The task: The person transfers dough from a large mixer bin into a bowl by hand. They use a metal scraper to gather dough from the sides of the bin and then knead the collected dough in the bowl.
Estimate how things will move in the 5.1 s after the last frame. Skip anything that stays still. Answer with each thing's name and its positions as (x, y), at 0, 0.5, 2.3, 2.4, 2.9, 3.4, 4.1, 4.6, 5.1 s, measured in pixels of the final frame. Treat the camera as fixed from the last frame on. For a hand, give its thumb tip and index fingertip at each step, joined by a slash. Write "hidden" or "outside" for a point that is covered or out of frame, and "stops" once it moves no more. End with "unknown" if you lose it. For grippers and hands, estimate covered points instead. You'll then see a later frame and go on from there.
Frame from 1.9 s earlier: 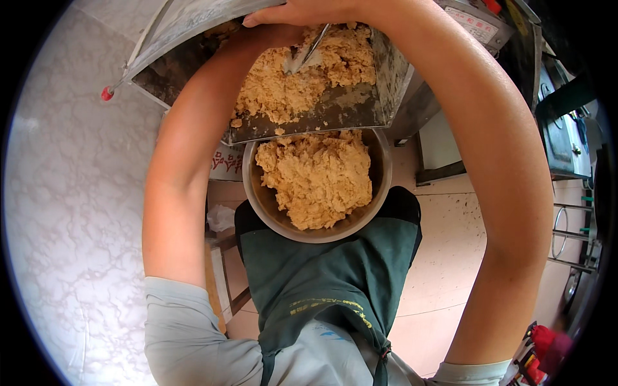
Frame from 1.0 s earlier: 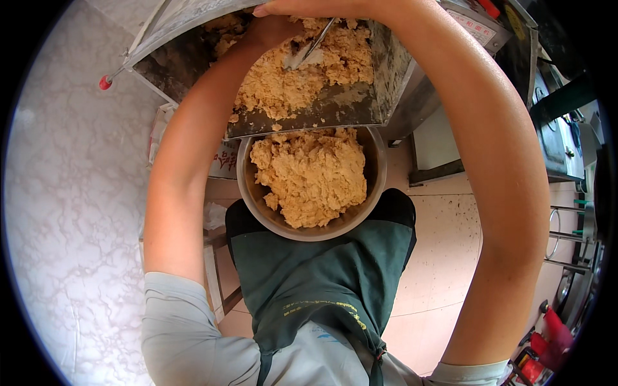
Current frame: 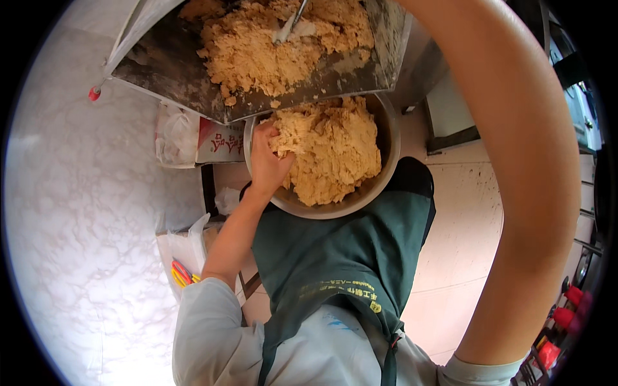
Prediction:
large metal mixer bin: (266, 41) (269, 40) (280, 18) (270, 24) (266, 27) (273, 35) (261, 46) (253, 37) (259, 29)
handful of dough: hidden hidden (223, 30) (215, 35) (226, 40) (312, 125) (278, 142) (276, 138) hidden
left hand: (290, 150)/(273, 131) (287, 180)/(292, 161) (258, 51)/(271, 20) (253, 56)/(265, 22) (234, 74)/(250, 52) (286, 139)/(294, 109) (287, 160)/(262, 148) (287, 164)/(274, 140) (273, 35)/(274, 6)

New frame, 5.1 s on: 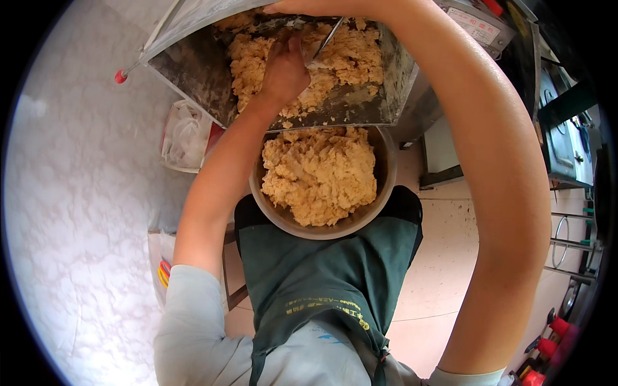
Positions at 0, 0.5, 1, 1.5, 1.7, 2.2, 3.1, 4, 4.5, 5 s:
large metal mixer bin: (292, 54) (292, 57) (291, 56) (284, 58) (287, 58) (285, 61) (290, 54) (277, 56) (305, 57) (305, 57)
large mass of crumbly dough: (315, 77) (315, 77) (315, 77) (315, 77) (315, 77) (280, 81) (284, 75) (278, 83) (280, 80) (293, 79)
left hand: (296, 60)/(301, 34) (318, 54)/(327, 34) (261, 137)/(248, 117) (258, 114)/(237, 109) (260, 96)/(239, 100) (259, 89)/(248, 89) (252, 89)/(242, 89) (257, 93)/(246, 90) (251, 89)/(245, 88) (243, 83)/(245, 83)
right hand: (284, 1)/outside (288, 1)/outside (282, 7)/outside (277, 12)/outside (284, 8)/outside (284, 9)/outside outside (294, 33)/(289, 22) (354, 92)/(379, 77) (364, 59)/(382, 53)

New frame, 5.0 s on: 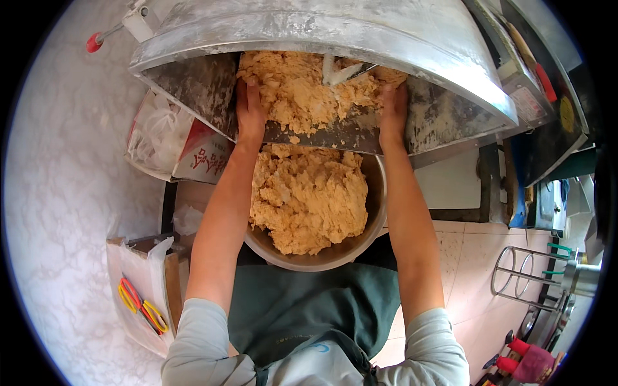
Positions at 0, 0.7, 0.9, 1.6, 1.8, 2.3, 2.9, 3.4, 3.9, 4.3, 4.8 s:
large mass of crumbly dough: (311, 91) (314, 91) (316, 91) (314, 92) (311, 91) (318, 110) (312, 153) (299, 194) (288, 196) stops
left hand: (242, 78)/(240, 78) (264, 80)/(252, 75) (265, 82)/(243, 73) (273, 64)/(255, 49) (276, 65)/(259, 52) (276, 92)/(258, 81) (263, 161)/(241, 145) (271, 214)/(254, 200) (280, 215)/(262, 205) (279, 217)/(259, 204) (290, 208)/(268, 193)
right hand: (385, 84)/(400, 80) (361, 91)/(392, 79) (365, 92)/(399, 78) (358, 70)/(397, 57) (356, 69)/(392, 58) (351, 107)/(392, 89) (332, 172)/(383, 139) (304, 222)/(330, 188) (303, 214)/(320, 178) (282, 184)/(298, 157) (281, 165)/(295, 144)

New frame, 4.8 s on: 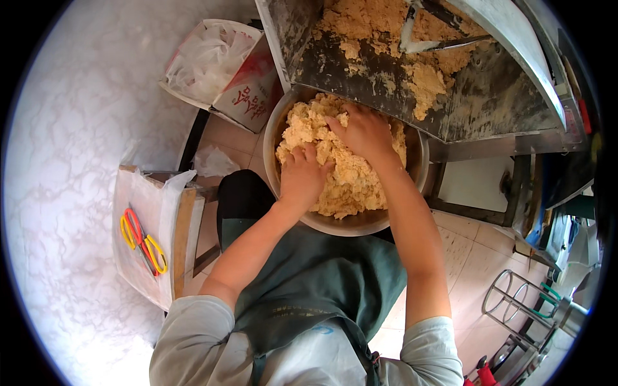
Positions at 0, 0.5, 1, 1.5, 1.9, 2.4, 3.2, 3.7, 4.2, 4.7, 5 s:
large mass of crumbly dough: (333, 147) (336, 150) (334, 157) (336, 154) (336, 152) (337, 149) (347, 148) (347, 150) (345, 150) (347, 155) (349, 155)
left hand: (328, 164)/(308, 144) (329, 168)/(311, 146) (325, 181)/(307, 153) (322, 179)/(306, 152) (314, 188)/(306, 156) (371, 188)/(375, 160) (340, 212)/(354, 192) (346, 217)/(356, 202) (338, 227)/(353, 223) (361, 198)/(399, 172) (359, 189)/(399, 156)
right hand: (331, 118)/(348, 102) (297, 142)/(295, 113) (302, 116)/(305, 104) (303, 111)/(306, 91) (353, 128)/(348, 113) (358, 126)/(353, 109) (374, 192)/(374, 174) (404, 173)/(409, 159) (405, 173)/(409, 159) (406, 174)/(407, 156) (415, 173)/(416, 158)

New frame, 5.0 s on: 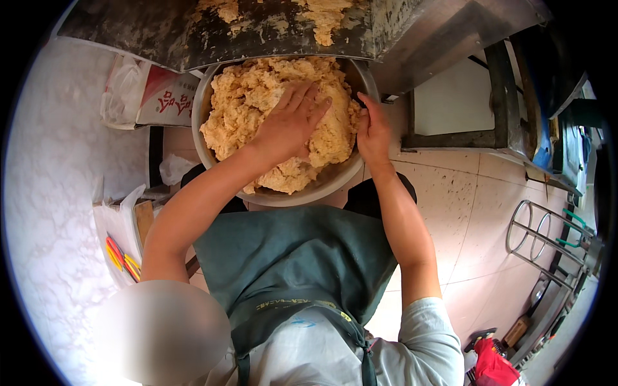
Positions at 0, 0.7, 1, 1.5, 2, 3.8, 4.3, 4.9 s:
large metal mixer bin: (285, 23) (285, 23) (285, 23) (285, 23) (285, 23) (285, 23) (285, 23) outside
small piece of dough: (325, 16) (325, 16) (325, 16) (325, 16) (325, 16) (293, 64) (329, 75) hidden
left hand: (302, 150)/(330, 98) (334, 117)/(350, 86) (350, 100)/(356, 83) (306, 127)/(303, 85) (293, 145)/(303, 115) (232, 27)/(215, 11) (228, 27)/(213, 10) (222, 31)/(206, 16)
right hand: (367, 112)/(361, 94) (360, 112)/(363, 96) (361, 99)/(369, 84) (341, 109)/(358, 84) (329, 123)/(336, 98) (290, 78)/(295, 43) (324, 74)/(337, 53) (322, 55)/(313, 27)

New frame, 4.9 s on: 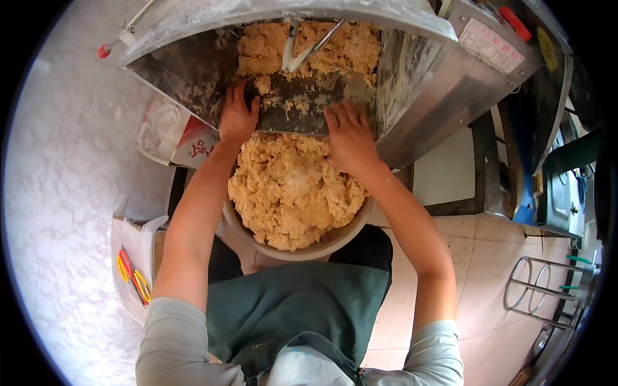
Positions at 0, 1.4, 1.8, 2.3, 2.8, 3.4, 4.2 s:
large metal mixer bin: (295, 56) (275, 6) (289, 5) (289, 32) (280, 40) stops
lump of crumbly dough: (270, 53) (269, 63) (274, 63) (275, 74) (306, 98) (311, 92) (303, 93)
left hand: (256, 97)/(244, 80) (256, 29)/(254, 45) (266, 30)/(260, 41) (266, 37)/(262, 48) (286, 70)/(287, 71) (254, 38)/(263, 44) (261, 44)/(267, 50)
right hand: (336, 133)/(330, 108) (347, 135)/(324, 107) (338, 139)/(330, 116) (331, 134)/(323, 109) (316, 122)/(336, 84) (319, 121)/(353, 80) (312, 126)/(344, 79)

